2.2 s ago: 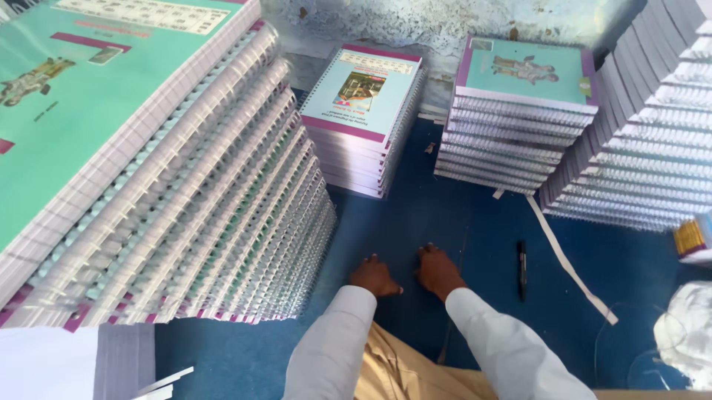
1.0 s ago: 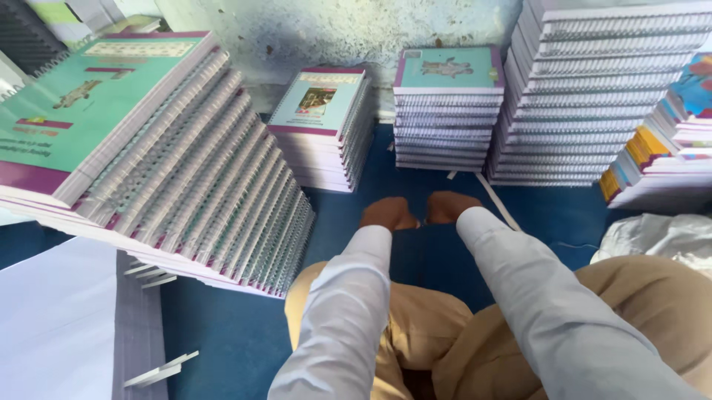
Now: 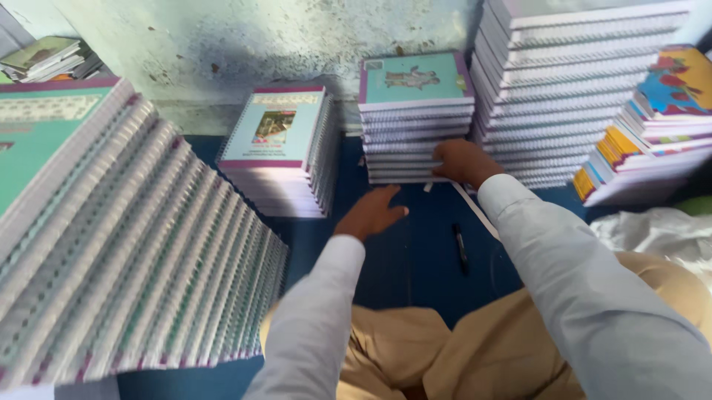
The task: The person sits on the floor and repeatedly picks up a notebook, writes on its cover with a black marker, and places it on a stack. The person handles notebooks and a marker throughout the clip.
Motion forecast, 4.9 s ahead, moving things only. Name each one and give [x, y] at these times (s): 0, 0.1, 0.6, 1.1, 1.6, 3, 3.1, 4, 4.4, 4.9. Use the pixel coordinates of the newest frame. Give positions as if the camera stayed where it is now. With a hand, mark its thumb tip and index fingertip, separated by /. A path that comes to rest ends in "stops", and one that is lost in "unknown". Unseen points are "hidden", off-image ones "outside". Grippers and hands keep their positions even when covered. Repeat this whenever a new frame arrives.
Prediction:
teal spiral notebook with purple borders: [414, 80] [414, 80] [414, 80] [409, 68] [410, 71] [407, 99] [404, 104] [390, 218] [394, 228] [394, 228]
left hand: [405, 210]/[398, 186] [397, 212]/[389, 188] [381, 216]/[372, 198] [372, 224]/[364, 208] [372, 224]/[365, 210] [372, 223]/[365, 212] [373, 218]/[367, 208] [364, 224]/[366, 227] [372, 238]/[371, 245] [372, 241]/[373, 244]
right hand: [434, 173]/[437, 158] [428, 152]/[432, 140] [421, 101]/[421, 89] [423, 98]/[416, 81] [418, 100]/[418, 93] [406, 105]/[400, 95] [401, 110]/[399, 94] [408, 200]/[411, 200] [422, 204]/[427, 205] [454, 240]/[463, 242]

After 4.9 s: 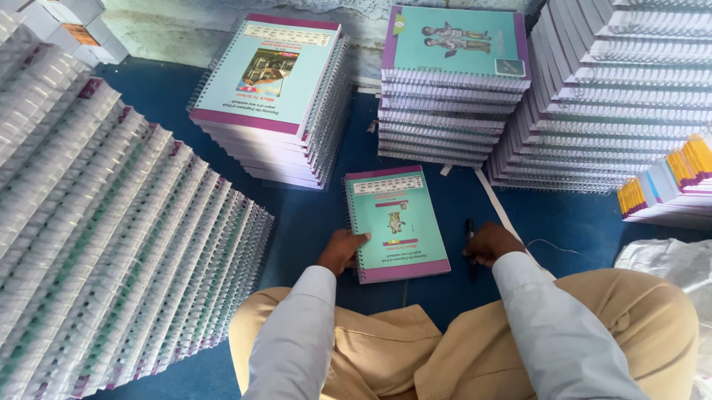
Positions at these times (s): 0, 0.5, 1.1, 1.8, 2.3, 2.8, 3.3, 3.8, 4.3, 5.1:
black marker: [471, 247] [430, 189] [398, 185] [396, 187] [436, 174] [467, 205] [465, 215] stops
teal spiral notebook with purple borders: [396, 223] [395, 223] [394, 221] [394, 221] [395, 221] [396, 220] [394, 209] [382, 215] [395, 195] [404, 138]
left hand: [368, 235]/[368, 237] [367, 235]/[366, 238] [368, 236]/[366, 239] [369, 235]/[367, 238] [368, 234]/[366, 236] [368, 231]/[363, 228] [372, 214]/[366, 203] [373, 205]/[376, 190] [351, 172]/[336, 132] [363, 193]/[364, 179]
right hand: [463, 250]/[473, 253] [424, 188]/[423, 189] [383, 188]/[381, 184] [381, 188]/[380, 184] [424, 174]/[428, 190] [459, 212]/[475, 222] [415, 170]/[414, 147] [407, 180]/[389, 173] [408, 186]/[401, 172] [457, 127]/[447, 105]

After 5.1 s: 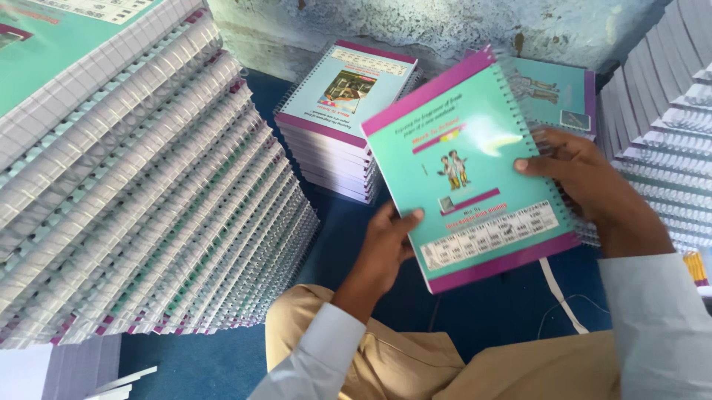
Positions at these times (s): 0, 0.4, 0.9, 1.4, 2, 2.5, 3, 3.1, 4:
teal spiral notebook with purple borders: [467, 170] [410, 79] [354, 72] [353, 82] stops
teal spiral notebook with purple borders: [540, 92] [540, 92] [540, 92] [540, 92] [540, 92] [540, 92] [540, 92] [524, 89] [543, 140]
left hand: [421, 213]/[421, 202] [358, 72]/[349, 76] [313, 45]/[303, 43] [314, 70]/[307, 66] [316, 76]/[309, 72] [415, 68]/[420, 58] [507, 122]/[520, 114] [507, 124]/[520, 117] [522, 150]/[534, 127]
right hand: [521, 168]/[513, 147] [455, 97]/[448, 92] [382, 95]/[389, 96] [379, 105]/[392, 113] [379, 110]/[391, 119] [476, 174]/[477, 167] [528, 185]/[527, 175] [527, 187]/[525, 177] [528, 190]/[533, 170]

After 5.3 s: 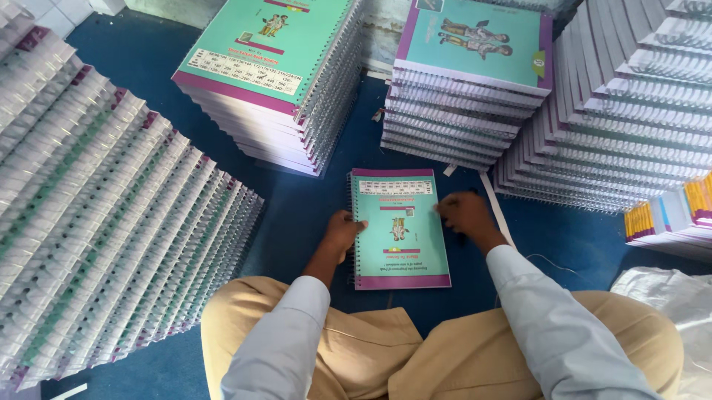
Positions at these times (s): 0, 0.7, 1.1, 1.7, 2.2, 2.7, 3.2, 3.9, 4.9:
black marker: hidden [469, 193] [421, 181] [410, 188] [408, 187] [409, 186] [468, 193] [466, 208] [466, 208]
teal spiral notebook with purple borders: [398, 228] [399, 228] [400, 227] [400, 226] [401, 226] [402, 226] [400, 226] [406, 219] [336, 37]
left hand: [366, 223]/[359, 218] [367, 223]/[360, 220] [368, 223]/[362, 220] [368, 222]/[361, 218] [368, 222]/[361, 218] [368, 222]/[361, 218] [370, 221]/[362, 216] [382, 218]/[374, 193] [281, 6]/outside
right hand: [435, 206]/[442, 208] [461, 192]/[465, 202] [421, 180]/[409, 175] [396, 188]/[394, 184] [396, 187]/[393, 184] [399, 185]/[396, 183] [455, 190]/[467, 201] [451, 203]/[456, 204] [391, 80]/[386, 65]

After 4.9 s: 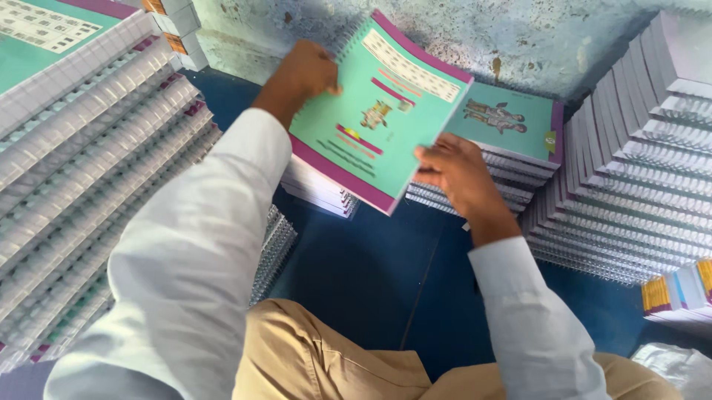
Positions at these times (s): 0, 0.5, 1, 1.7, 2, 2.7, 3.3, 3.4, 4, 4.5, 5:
teal spiral notebook with purple borders: [378, 113] [331, 91] [329, 97] [326, 97] stops
teal spiral notebook with purple borders: [495, 117] [495, 117] [495, 117] [495, 117] [495, 117] [495, 117] [489, 116] [485, 114] [480, 122] [471, 156] [475, 169]
left hand: [338, 87]/[333, 68] [295, 59]/[283, 46] [294, 73]/[283, 61] [291, 80]/[283, 72] [317, 73]/[309, 50] [425, 124]/[415, 130] [429, 118]/[419, 127] [426, 118]/[414, 126] [440, 119]/[438, 130] [456, 160]/[437, 166] [426, 186]/[412, 181]
right hand: [419, 149]/[415, 137] [359, 114]/[358, 107] [357, 112]/[359, 113] [358, 119]/[361, 114] [385, 138]/[394, 124] [524, 185]/[554, 157] [522, 182]/[550, 155] [517, 183]/[544, 155] [495, 178]/[522, 149] [483, 188]/[488, 170] [514, 194]/[527, 178]

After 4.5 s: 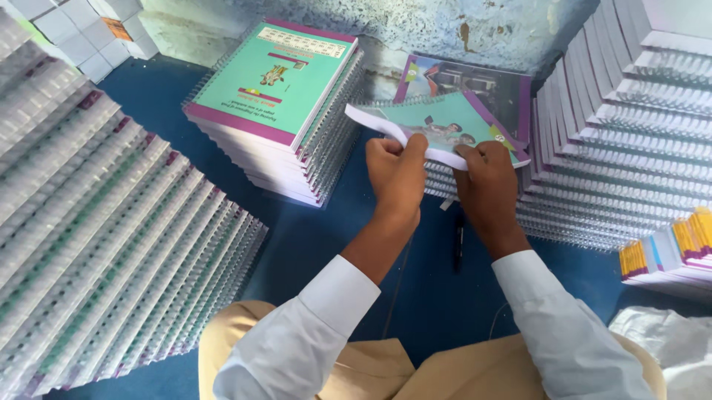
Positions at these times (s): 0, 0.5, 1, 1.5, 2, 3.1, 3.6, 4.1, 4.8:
black marker: [458, 243] [458, 243] [458, 243] [458, 243] hidden [408, 210] [394, 209] [394, 209] [426, 203]
teal spiral notebook with purple borders: [439, 131] [443, 148] [400, 215] [389, 243] stops
left hand: [423, 136]/[403, 145] [392, 167]/[378, 163] [369, 237]/[361, 222] [364, 256]/[355, 247] [364, 261]/[356, 256] [366, 262]/[348, 256] stops
right hand: [455, 165]/[459, 145] [484, 170]/[498, 152] [432, 206]/[431, 196] [414, 233]/[416, 231] [435, 229]/[447, 237] [404, 206]/[395, 203] [384, 209]/[381, 206] [383, 208]/[381, 204] [414, 193]/[418, 210]

